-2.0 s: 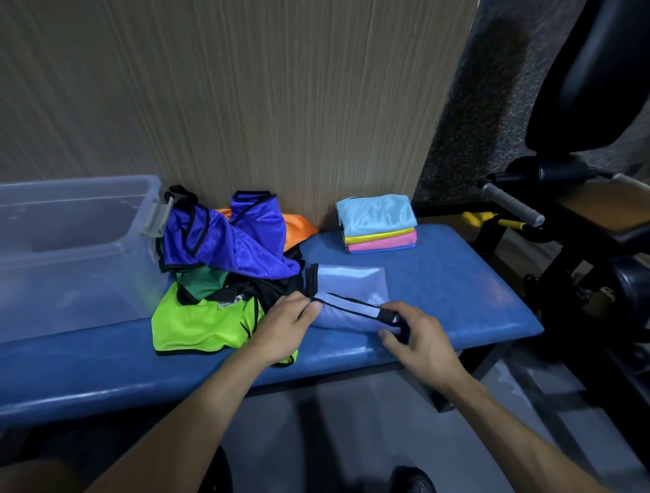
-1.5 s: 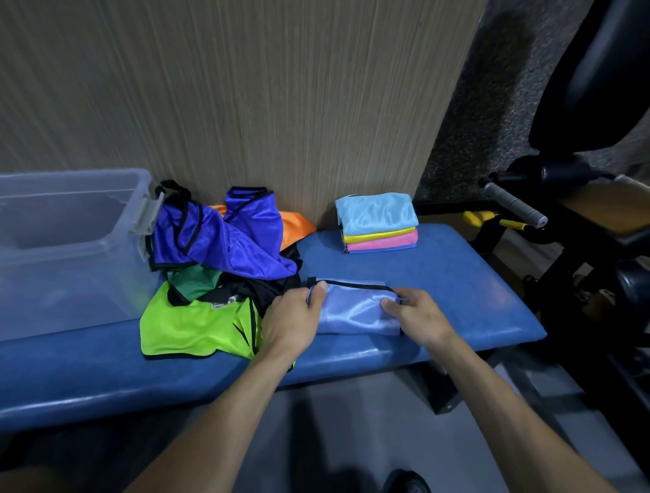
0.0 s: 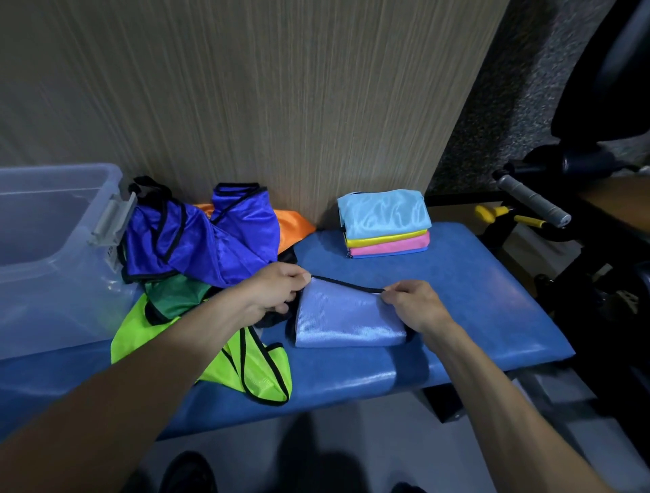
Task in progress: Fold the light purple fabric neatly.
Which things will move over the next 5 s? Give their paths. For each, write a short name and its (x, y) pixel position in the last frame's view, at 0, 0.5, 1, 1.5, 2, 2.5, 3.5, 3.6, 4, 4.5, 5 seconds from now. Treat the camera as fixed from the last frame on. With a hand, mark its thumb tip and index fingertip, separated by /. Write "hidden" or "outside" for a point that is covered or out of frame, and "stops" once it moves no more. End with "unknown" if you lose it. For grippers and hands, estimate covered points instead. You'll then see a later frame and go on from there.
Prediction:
light purple satin fabric: (348, 314) (348, 318) (362, 320) (355, 336) (351, 343) (363, 352) (418, 229) (416, 211) (385, 207) (372, 206) (373, 214)
left hand: (309, 277)/(314, 285) (304, 270)/(298, 280) (351, 322)/(355, 286) (336, 315)/(346, 290) (330, 314)/(340, 285) (338, 323)/(352, 292) (382, 291)/(387, 282) (361, 274)/(370, 270) (342, 219)/(353, 216) (371, 213)/(364, 198) (369, 217)/(363, 195)
right hand: (385, 294)/(381, 299) (381, 297)/(379, 297) (389, 283)/(388, 285) (351, 324)/(369, 314) (333, 311)/(363, 318) (343, 330)/(356, 331) (441, 215)/(431, 207) (432, 187)/(421, 188) (373, 182)/(368, 189) (381, 205)/(374, 193) (386, 203)/(384, 196)

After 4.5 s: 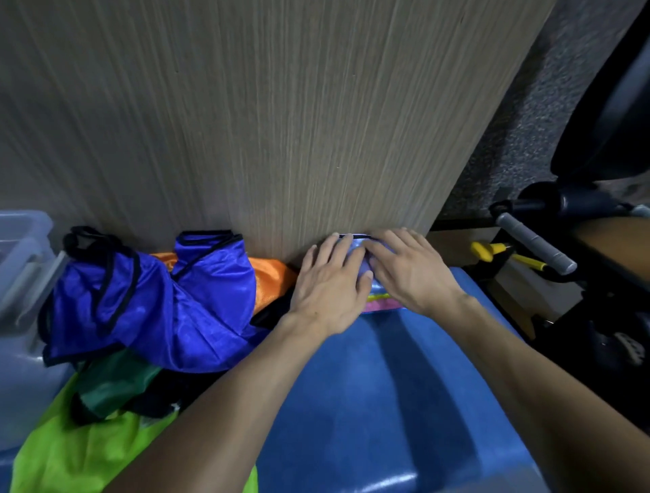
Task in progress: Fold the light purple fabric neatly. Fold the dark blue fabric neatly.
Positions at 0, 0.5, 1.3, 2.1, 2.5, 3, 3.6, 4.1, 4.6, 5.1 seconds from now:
light purple satin fabric: (366, 259) (367, 267) (375, 264) (389, 259) (384, 261) (378, 274) (397, 253) (398, 257) stops
left hand: (365, 272)/(357, 249) (362, 273)/(355, 244) (373, 278)/(375, 250) (367, 259)/(359, 234) (358, 255)/(350, 227) (353, 303)/(358, 257) (390, 272)/(394, 239) (385, 298)/(390, 243) (375, 303)/(385, 252) (371, 306)/(383, 253)
right hand: (376, 260)/(368, 243) (382, 255)/(378, 244) (393, 257)/(387, 243) (409, 255)/(408, 232) (401, 248)/(410, 224) (390, 267)/(396, 244) (401, 300)/(403, 252) (395, 300)/(400, 245) (400, 302)/(410, 244) (396, 303)/(409, 243)

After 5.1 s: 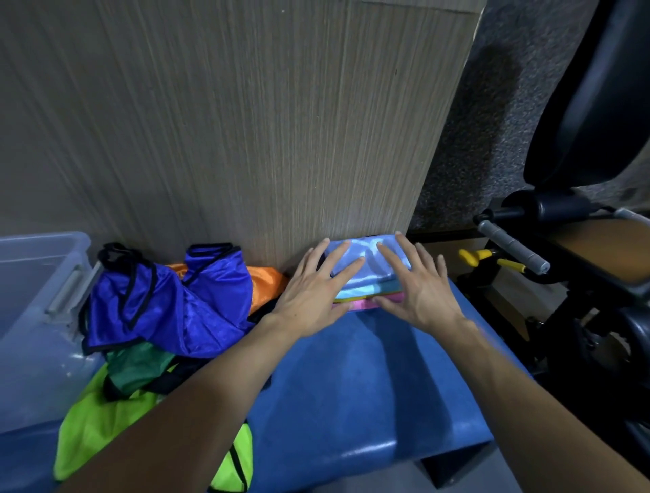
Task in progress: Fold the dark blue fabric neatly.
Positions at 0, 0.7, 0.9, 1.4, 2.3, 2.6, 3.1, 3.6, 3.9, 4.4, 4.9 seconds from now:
light purple satin fabric: (368, 261) (355, 272) stops
dark blue satin fabric with black trim: (175, 307) (190, 289) (228, 328) (295, 335) (308, 340) (293, 361) (251, 392) (283, 377) (297, 388) (274, 409) (280, 411)
left hand: (350, 303)/(358, 256) (185, 338)/(205, 310) (218, 338)/(225, 325) (223, 333)/(218, 347) (271, 384)/(275, 372) (199, 392)/(200, 344) (252, 362)/(257, 372) (257, 380)/(264, 349) (232, 356)/(231, 349) (224, 343)/(219, 340) (236, 383)/(237, 377)
right hand: (372, 300)/(382, 247) (225, 384)/(240, 325) (228, 355)/(226, 334) (359, 320)/(354, 319) (343, 322)/(328, 328) (383, 324)/(371, 326) (248, 396)/(263, 342) (303, 330)/(293, 327) (351, 314)/(342, 306) (285, 373)/(290, 327) (313, 321)/(289, 322)

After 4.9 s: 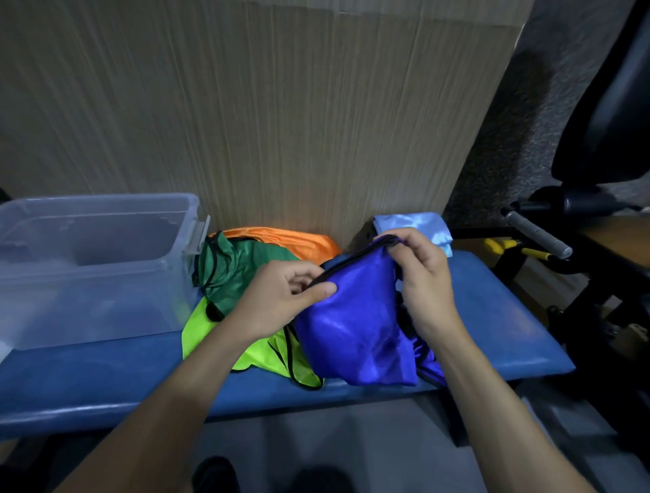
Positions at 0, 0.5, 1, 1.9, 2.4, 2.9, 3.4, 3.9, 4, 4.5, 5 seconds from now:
dark blue satin fabric with black trim: (355, 320) (355, 239) (360, 216) (294, 295) (290, 304) (283, 307) (280, 315) (274, 260) (262, 265) (223, 259) (207, 277)
left hand: (334, 288)/(330, 289) (331, 126)/(319, 138) (265, 39)/(251, 80) (349, 131)/(314, 110) (293, 138)/(298, 139) (283, 136)/(296, 151) (303, 159)/(294, 155) (190, 8)/outside outside outside outside
right hand: (390, 249)/(375, 246) (407, 125)/(400, 142) outside (333, 60)/(325, 83) (309, 115)/(311, 103) (300, 148)/(303, 114) (302, 148)/(305, 124) (388, 186)/(379, 175) (399, 206)/(396, 201) (440, 212)/(442, 202) (243, 29)/(250, 4)

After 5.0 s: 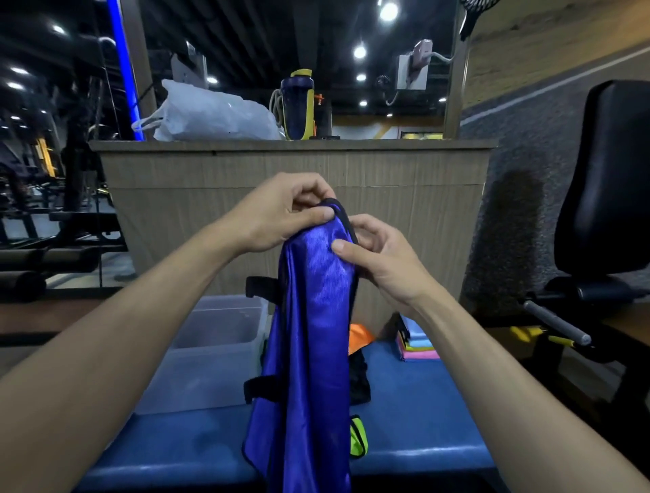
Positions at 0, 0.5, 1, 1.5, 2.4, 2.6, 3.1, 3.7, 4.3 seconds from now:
dark blue satin fabric with black trim: (313, 346) (353, 357) (339, 361) (346, 373) (351, 385) (346, 371) (330, 378) (352, 380) (340, 376)
left hand: (330, 216)/(333, 211) (314, 232)/(318, 230) (314, 258)/(318, 244) (313, 261)/(321, 259) (314, 280)/(315, 286) (305, 230)/(307, 235) (255, 217)/(258, 221) (268, 258)/(274, 252) (249, 244)/(253, 238)
right hand: (333, 244)/(332, 229) (350, 249)/(359, 241) (347, 257)/(336, 239) (340, 282)/(337, 273) (345, 277)/(359, 274) (349, 304)/(370, 297) (390, 316)/(426, 329) (437, 281)/(447, 288) (449, 296)/(464, 297)

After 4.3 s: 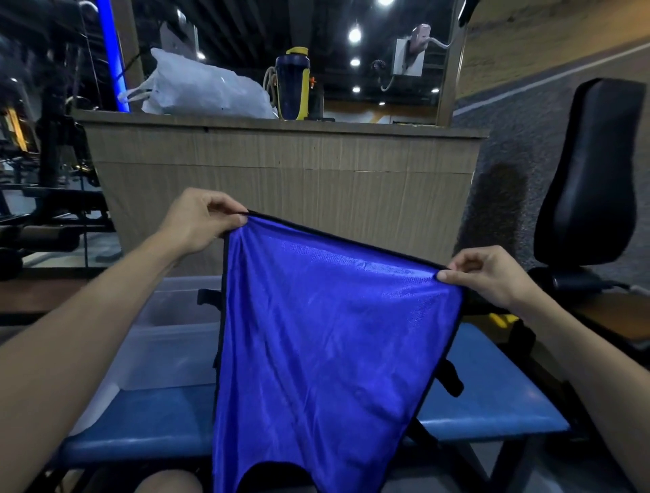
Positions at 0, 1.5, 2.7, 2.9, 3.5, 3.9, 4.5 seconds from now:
dark blue satin fabric with black trim: (330, 351) (355, 370) (428, 357) (434, 363) (375, 346) (376, 354) (399, 356)
left hand: (244, 222)/(248, 216) (354, 257)/(353, 254) (339, 260)/(342, 258) (354, 276)/(361, 273) (361, 283)/(361, 272) (366, 276)/(361, 281) (362, 314)/(340, 307)
right hand: (437, 278)/(450, 279) (360, 254)/(364, 261) (428, 216)/(418, 223) (429, 221)/(414, 231) (396, 225)/(385, 231) (404, 238)/(391, 242) (414, 246)/(402, 251)

